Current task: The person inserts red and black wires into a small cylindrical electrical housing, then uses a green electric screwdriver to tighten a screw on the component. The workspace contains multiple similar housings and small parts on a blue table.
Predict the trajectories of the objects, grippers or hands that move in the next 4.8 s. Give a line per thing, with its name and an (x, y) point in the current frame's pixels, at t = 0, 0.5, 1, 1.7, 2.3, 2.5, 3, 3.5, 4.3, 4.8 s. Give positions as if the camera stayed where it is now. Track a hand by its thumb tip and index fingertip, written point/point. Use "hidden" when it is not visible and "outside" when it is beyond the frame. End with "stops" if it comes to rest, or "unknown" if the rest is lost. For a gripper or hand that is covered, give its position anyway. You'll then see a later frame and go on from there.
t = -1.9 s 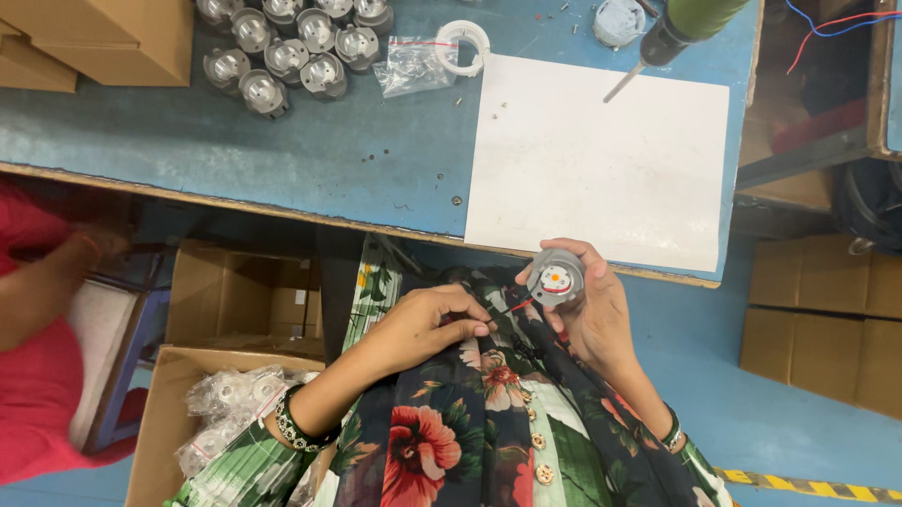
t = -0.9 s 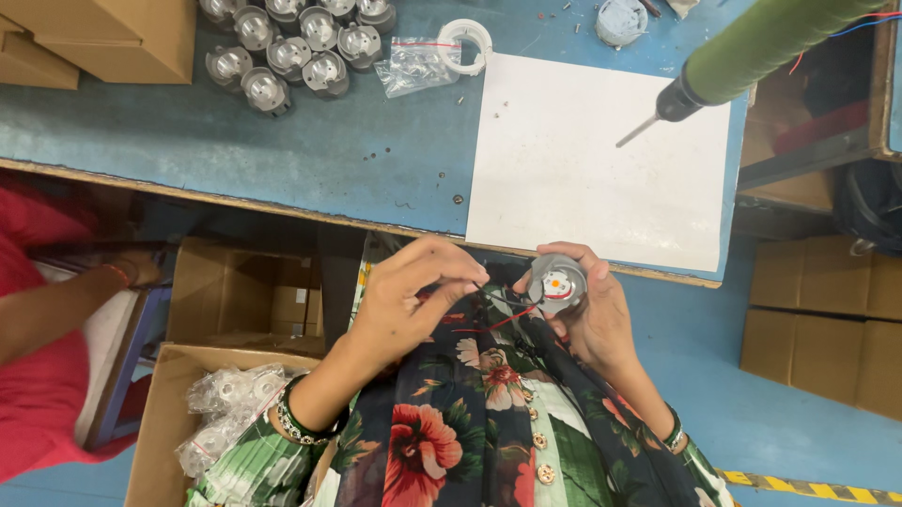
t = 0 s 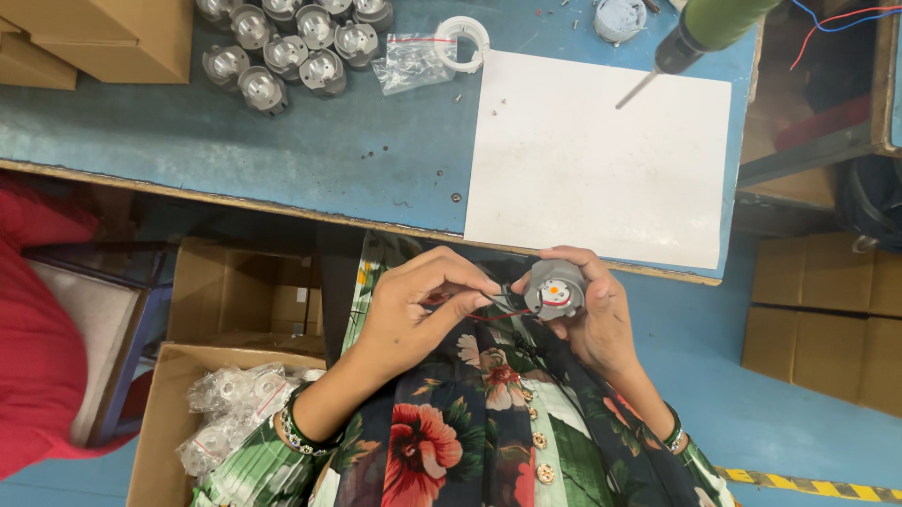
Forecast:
grey cylindrical LED housing with red and black wires: (555, 290) (559, 288) (568, 284) (562, 283) (566, 279) (564, 281) (564, 290) (563, 290) (554, 291) (549, 312)
left hand: (479, 298)/(486, 287) (454, 295)/(462, 284) (461, 301)/(466, 294) (456, 290)/(456, 281) (465, 297)/(455, 290) (466, 296)/(455, 290) (469, 297)/(458, 287) (468, 296)/(457, 286) (460, 282)/(463, 273) (512, 319)/(510, 301)
right hand: (605, 284)/(545, 256) (610, 284)/(551, 253) (620, 282)/(563, 249) (606, 295)/(561, 248) (615, 273)/(559, 244) (613, 277)/(560, 245) (614, 296)/(563, 254) (612, 297)/(563, 257) (603, 277)/(540, 259) (571, 350)/(538, 276)

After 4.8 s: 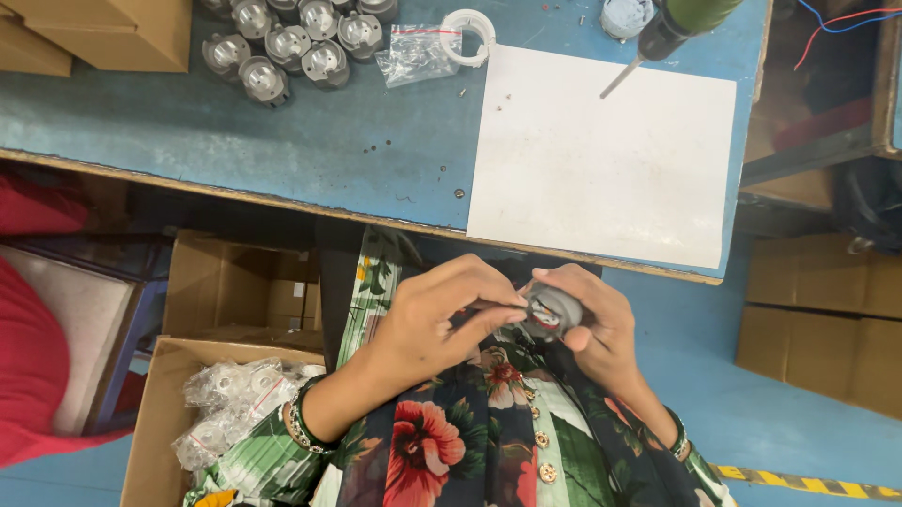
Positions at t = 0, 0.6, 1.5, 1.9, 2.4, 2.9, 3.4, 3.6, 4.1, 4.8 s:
grey cylindrical LED housing with red and black wires: (550, 310) (551, 308) (550, 305) (551, 304) (548, 300) (548, 299) (550, 298) (549, 298) (545, 299) (534, 297)
left hand: (513, 316)/(512, 298) (529, 326)/(531, 310) (524, 308)/(521, 292) (523, 311)/(520, 297) (528, 308)/(526, 296) (527, 308)/(529, 294) (519, 309)/(521, 295) (522, 310)/(522, 295) (525, 305)/(521, 288) (511, 309)/(517, 297)
right hand: (572, 347)/(539, 273) (574, 342)/(538, 271) (576, 335)/(542, 268) (576, 332)/(540, 266) (574, 326)/(535, 264) (575, 322)/(535, 264) (583, 318)/(537, 262) (581, 319)/(537, 263) (585, 314)/(535, 259) (525, 328)/(540, 265)

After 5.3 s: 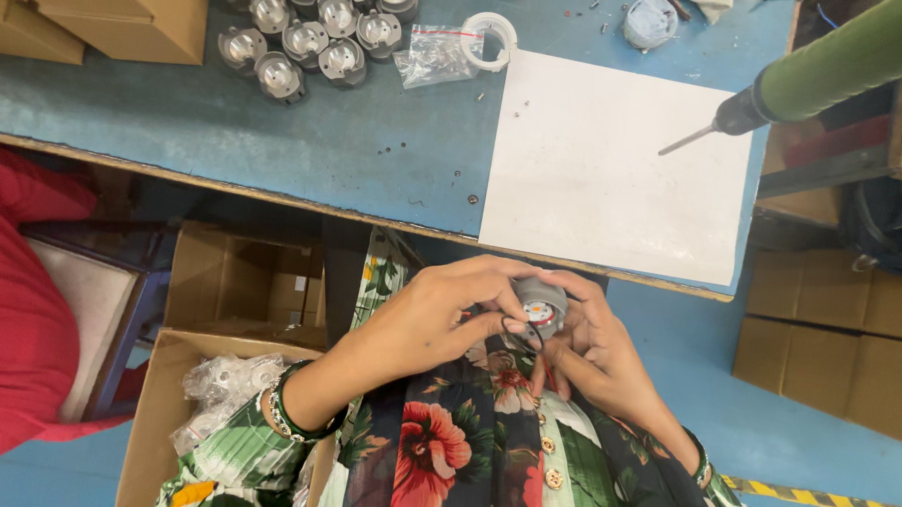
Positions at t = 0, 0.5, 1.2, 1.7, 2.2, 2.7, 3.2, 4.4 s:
grey cylindrical LED housing with red and black wires: (537, 308) (532, 303) (525, 298) (534, 295) (538, 301) (537, 317) (554, 336) (556, 323)
left hand: (509, 326)/(518, 316) (503, 319)/(507, 306) (496, 319)/(503, 309) (493, 324)/(522, 301) (512, 316)/(528, 308) (503, 333)/(520, 324) (518, 350)/(523, 350) (517, 396)/(530, 337)
right hand: (551, 345)/(551, 273) (544, 339)/(539, 266) (529, 336)/(529, 264) (537, 336)/(537, 264) (542, 341)/(540, 270) (544, 356)/(538, 286) (562, 374)/(554, 298) (560, 320)/(560, 293)

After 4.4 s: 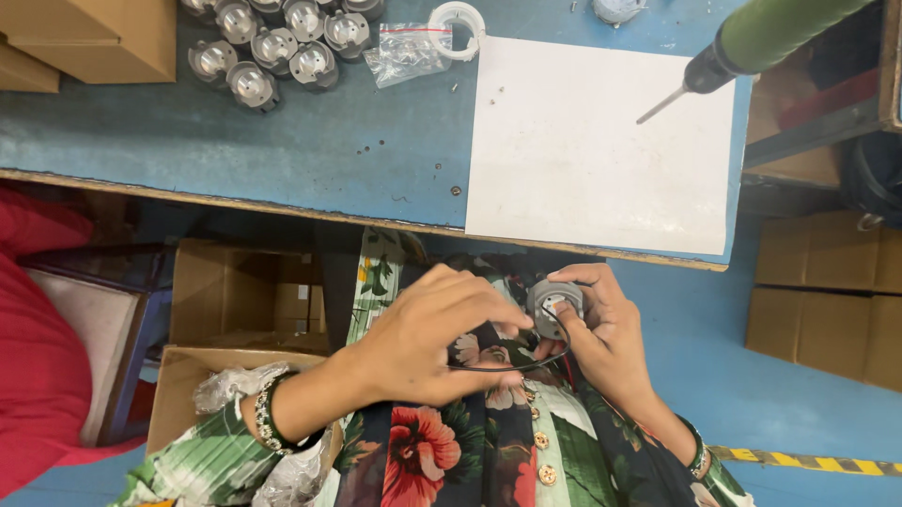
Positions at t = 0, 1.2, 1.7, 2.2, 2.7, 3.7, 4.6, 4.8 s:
grey cylindrical LED housing with red and black wires: (555, 308) (555, 298) (555, 308) (553, 313) (550, 310) (546, 301) (547, 288) (543, 285)
left hand: (515, 384)/(523, 323) (505, 320)/(516, 312) (523, 338)/(526, 320) (521, 341)/(527, 322) (524, 332)/(527, 314) (536, 310)/(531, 296) (537, 298)/(530, 287) (535, 310)/(539, 285)
right hand: (558, 305)/(556, 278) (543, 334)/(566, 268) (533, 334)/(564, 285) (526, 333)/(561, 285) (521, 333)/(553, 287) (534, 331)/(557, 274) (529, 319)/(555, 258) (528, 320)/(547, 257)

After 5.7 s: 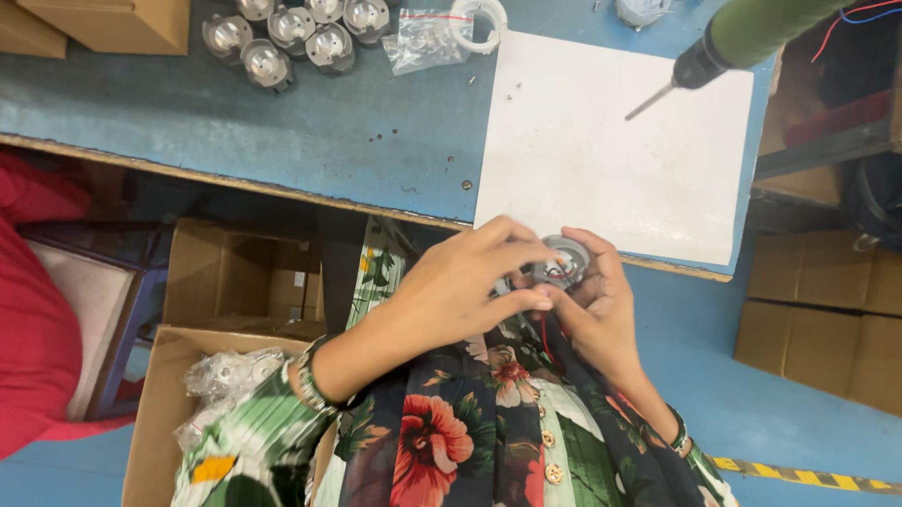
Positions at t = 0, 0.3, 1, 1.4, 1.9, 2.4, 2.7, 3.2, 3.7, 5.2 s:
grey cylindrical LED housing with red and black wires: (560, 263) (571, 248) (572, 267) (569, 258) (596, 243) (578, 259) (569, 258) (560, 238) (549, 248) (533, 271)
left hand: (541, 306)/(547, 262) (525, 299)/(523, 286) (532, 301)/(532, 303) (521, 302)/(520, 293) (514, 270)/(537, 273) (526, 293)/(540, 287) (521, 291)/(537, 277) (534, 269)/(532, 270) (523, 275)/(522, 273) (467, 284)/(474, 275)
right hand: (542, 287)/(567, 232) (553, 267)/(578, 220) (573, 265)/(584, 242) (570, 256)/(580, 230) (595, 241)/(614, 213) (580, 258)/(592, 230) (571, 252)/(582, 228) (552, 256)/(568, 208) (563, 244)/(557, 215) (532, 272)/(524, 247)

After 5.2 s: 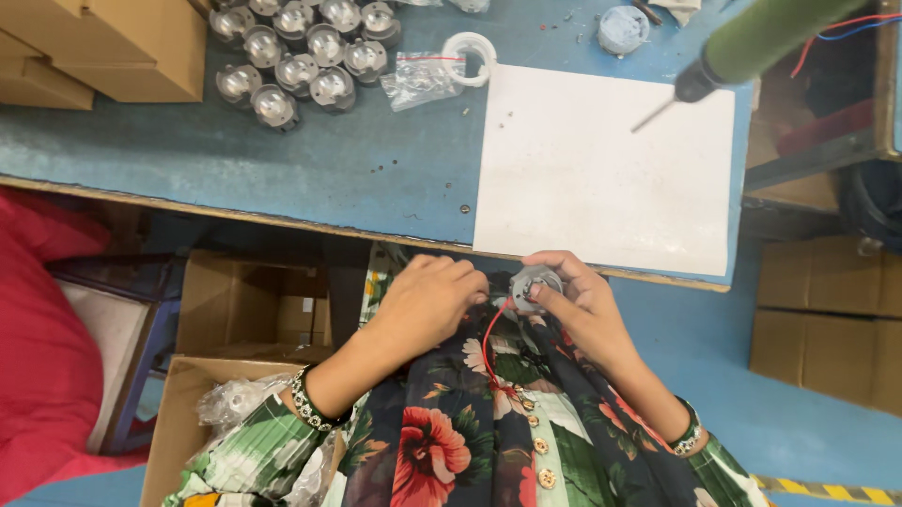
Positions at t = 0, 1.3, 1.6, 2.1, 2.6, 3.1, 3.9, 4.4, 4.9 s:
grey cylindrical LED housing with red and black wires: (536, 289) (534, 299) (532, 302) (532, 307) (529, 290) (530, 276) (527, 280) (531, 286) (542, 307)
left hand: (471, 304)/(478, 295) (493, 293)/(490, 292) (497, 301)/(493, 296) (492, 305)/(489, 301) (504, 303)/(508, 291) (521, 271)/(509, 259) (517, 286)/(514, 281) (483, 269)/(487, 260) (485, 306)/(484, 307)
right hand: (534, 290)/(526, 265) (528, 305)/(526, 273) (529, 305)/(520, 275) (529, 309)/(514, 287) (525, 300)/(511, 271) (529, 278)/(523, 256) (518, 283)/(512, 263) (528, 285)/(520, 265) (543, 307)/(533, 283)

